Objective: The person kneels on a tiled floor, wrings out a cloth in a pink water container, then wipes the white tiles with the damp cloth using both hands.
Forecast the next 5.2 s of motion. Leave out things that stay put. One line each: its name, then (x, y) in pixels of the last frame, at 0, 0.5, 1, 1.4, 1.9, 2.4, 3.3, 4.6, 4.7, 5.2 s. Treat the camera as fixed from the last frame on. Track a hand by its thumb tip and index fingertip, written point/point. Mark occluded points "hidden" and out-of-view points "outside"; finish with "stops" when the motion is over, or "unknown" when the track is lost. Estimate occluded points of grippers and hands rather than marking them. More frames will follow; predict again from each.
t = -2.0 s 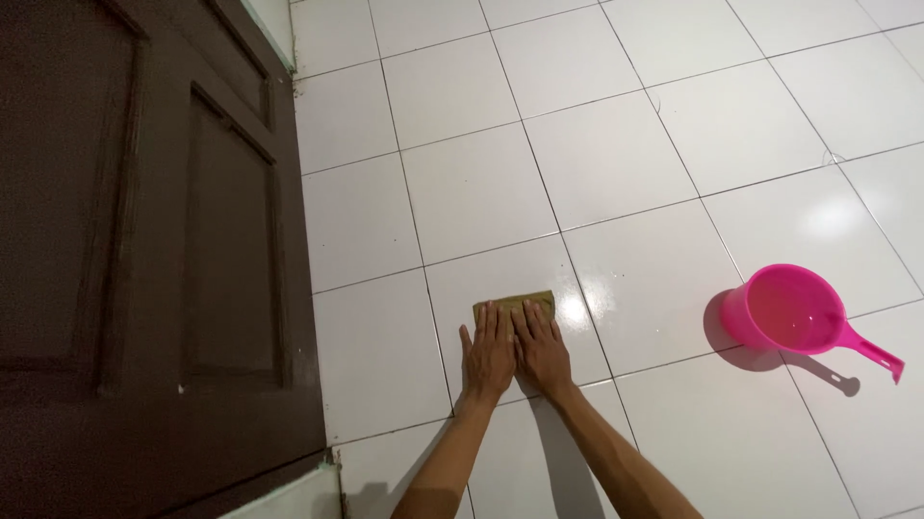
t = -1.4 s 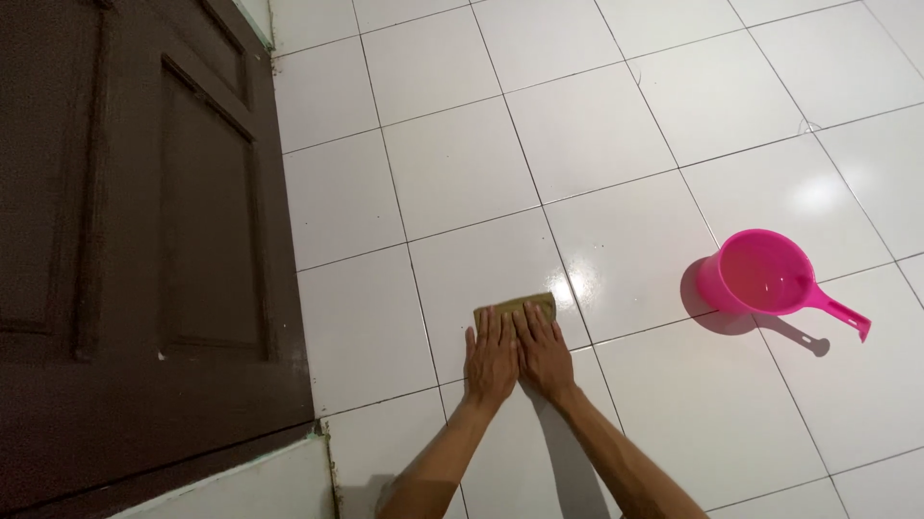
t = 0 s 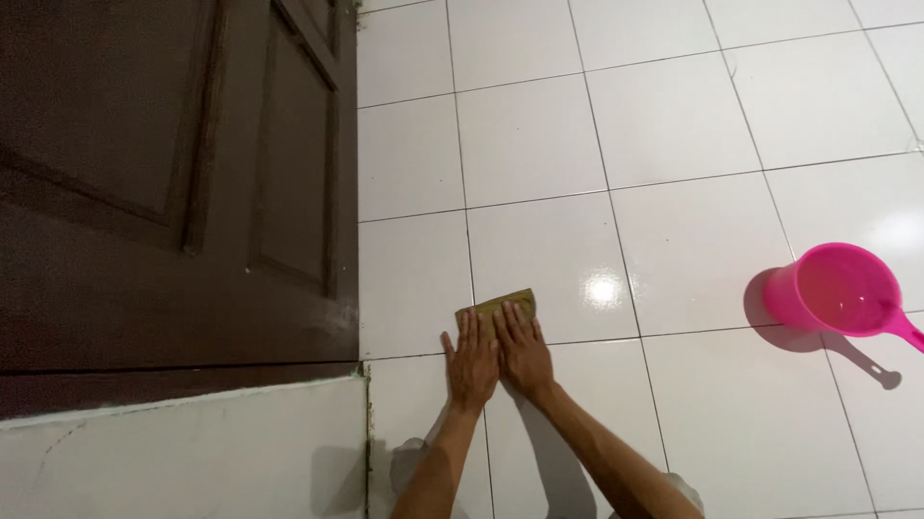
olive green folded cloth: (497, 313) (491, 310) (494, 258) (498, 278) (499, 274) (499, 288) (499, 237) (511, 257) (512, 247) (516, 249)
left hand: (496, 342)/(485, 316) (490, 335)/(479, 311) (489, 276)/(481, 253) (495, 301)/(486, 277) (493, 293)/(487, 270) (495, 310)/(489, 287) (493, 256)/(488, 233) (507, 277)/(500, 252) (507, 267)/(501, 242) (510, 266)/(504, 243)
right hand: (496, 342)/(494, 311) (494, 339)/(490, 310) (494, 284)/(492, 255) (500, 309)/(497, 279) (502, 308)/(497, 273) (504, 321)/(497, 287) (501, 267)/(499, 238) (511, 281)/(510, 253) (511, 272)/(511, 244) (513, 273)/(515, 245)

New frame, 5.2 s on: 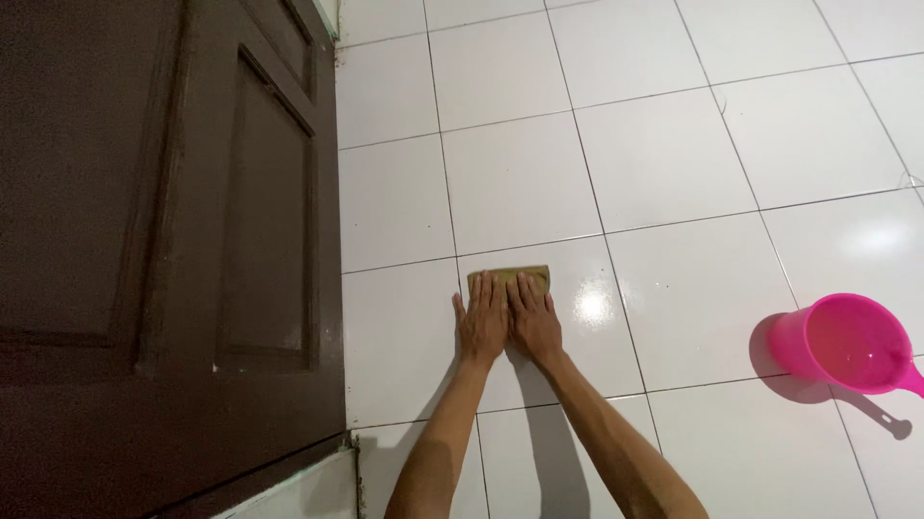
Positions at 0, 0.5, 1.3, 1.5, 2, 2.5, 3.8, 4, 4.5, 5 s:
olive green folded cloth: (508, 284) (515, 328) (519, 266) (521, 272) (524, 328) (522, 301) (543, 313) (544, 280) (545, 265) (554, 320)
left hand: (504, 303)/(496, 278) (512, 350)/(504, 321) (515, 284)/(508, 259) (516, 291)/(509, 267) (520, 352)/(512, 322) (518, 324)/(511, 296) (536, 335)/(530, 304) (537, 302)/(531, 272) (538, 287)/(532, 259) (549, 343)/(543, 312)
right hand: (506, 308)/(507, 279) (516, 355)/(515, 324) (516, 289)/(518, 261) (518, 297)/(520, 268) (521, 354)/(520, 323) (519, 328)/(520, 298) (541, 337)/(547, 306) (540, 304)/(547, 275) (541, 291)/(549, 264) (552, 346)/(556, 317)

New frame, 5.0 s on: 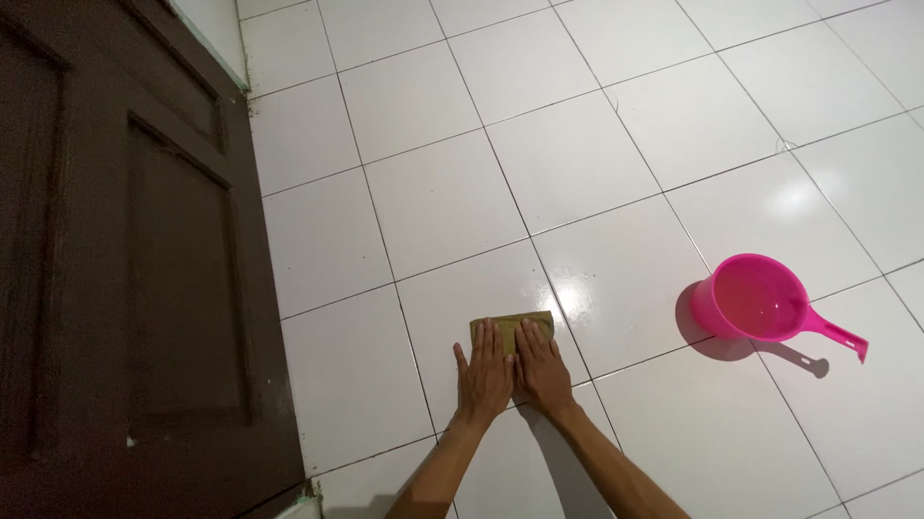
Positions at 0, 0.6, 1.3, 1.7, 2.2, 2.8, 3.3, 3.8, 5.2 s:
olive green folded cloth: (513, 332) (519, 290) (531, 314) (523, 263) (521, 268) (526, 339) (527, 307) (519, 263) (521, 317)
left hand: (510, 355)/(500, 326) (514, 311)/(505, 285) (529, 337)/(520, 308) (518, 282)/(509, 257) (516, 288)/(508, 262) (522, 362)/(514, 332) (522, 326)/(513, 299) (514, 281)/(506, 255) (519, 339)/(508, 311)
right hand: (516, 358)/(515, 328) (520, 313)/(522, 285) (531, 337)/(531, 307) (523, 286)/(525, 258) (521, 290)/(524, 263) (530, 361)/(529, 331) (529, 328)/(528, 299) (520, 285)/(522, 258) (523, 338)/(522, 310)

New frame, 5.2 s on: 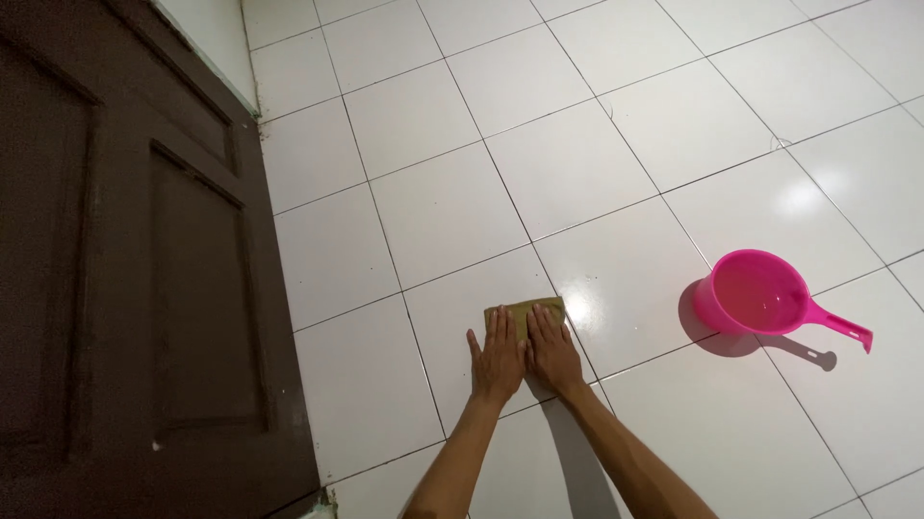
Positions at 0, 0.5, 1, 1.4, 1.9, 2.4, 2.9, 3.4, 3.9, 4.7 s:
olive green folded cloth: (524, 319) (517, 278) (517, 288) (526, 336) (520, 323) (507, 279) (506, 290) (510, 341) (498, 298) (497, 324)
left hand: (523, 340)/(511, 313) (514, 296)/(503, 272) (514, 307)/(504, 282) (523, 361)/(511, 332) (518, 348)/(506, 320) (504, 296)/(492, 273) (504, 309)/(493, 286) (508, 366)/(493, 339) (495, 320)/(483, 295) (496, 348)/(482, 321)
right hand: (527, 341)/(526, 312) (519, 302)/(518, 273) (520, 311)/(519, 283) (527, 361)/(527, 330) (523, 348)/(520, 317) (508, 302)/(508, 272) (509, 312)/(509, 284) (512, 364)/(509, 332) (502, 320)/(499, 292) (502, 347)/(499, 317)

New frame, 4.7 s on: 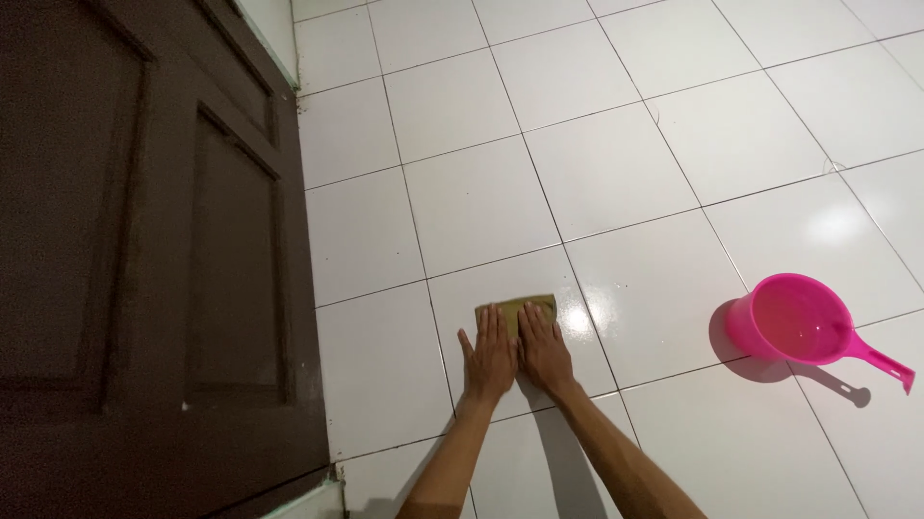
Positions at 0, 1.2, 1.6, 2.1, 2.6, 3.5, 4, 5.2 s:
olive green folded cloth: (515, 316) (481, 318) (448, 349) (430, 314) (443, 341) (459, 338) (460, 327) (526, 354)
left hand: (513, 339)/(502, 311) (476, 340)/(464, 313) (447, 369)/(428, 345) (431, 335)/(413, 313) (444, 365)/(426, 340) (456, 360)/(441, 334) (458, 346)/(443, 320) (523, 373)/(514, 343)
right hand: (518, 339)/(518, 309) (488, 345)/(482, 314) (460, 377)/(445, 347) (442, 340)/(428, 314) (455, 368)/(441, 342) (469, 366)/(456, 336) (468, 353)/(458, 323) (528, 377)/(529, 347)

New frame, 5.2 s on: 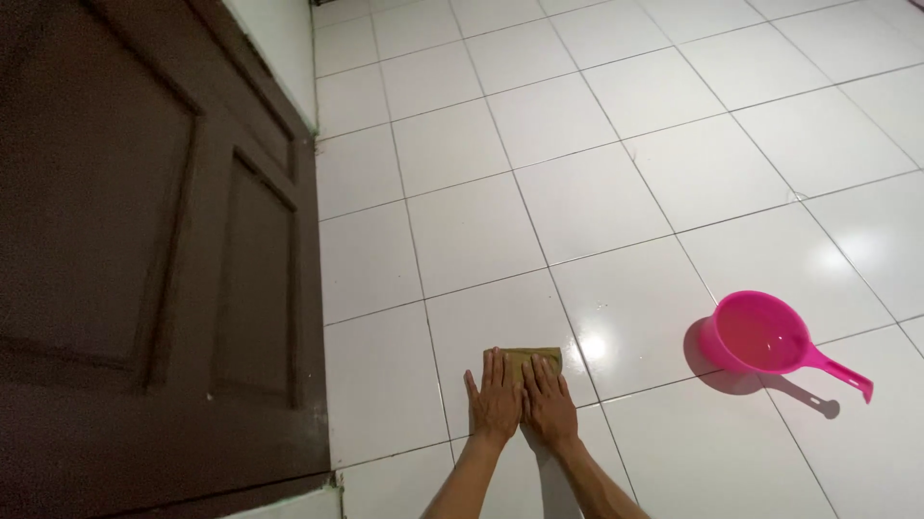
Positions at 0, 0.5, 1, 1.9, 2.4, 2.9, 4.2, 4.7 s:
olive green folded cloth: (521, 365) (524, 311) (521, 293) (556, 325) (554, 275) (557, 290) (592, 317) (606, 282)
left hand: (518, 382)/(508, 352) (520, 323)/(512, 300) (515, 305)/(508, 282) (544, 333)/(541, 308) (543, 281)/(541, 258) (546, 300)/(543, 276) (581, 327)/(580, 299) (596, 291)/(596, 266)
right hand: (524, 388)/(525, 359) (522, 333)/(526, 308) (520, 318)/(524, 292) (555, 346)/(560, 317) (553, 296)/(560, 271) (556, 311)/(562, 286) (585, 336)/(597, 312) (597, 302)/(608, 277)

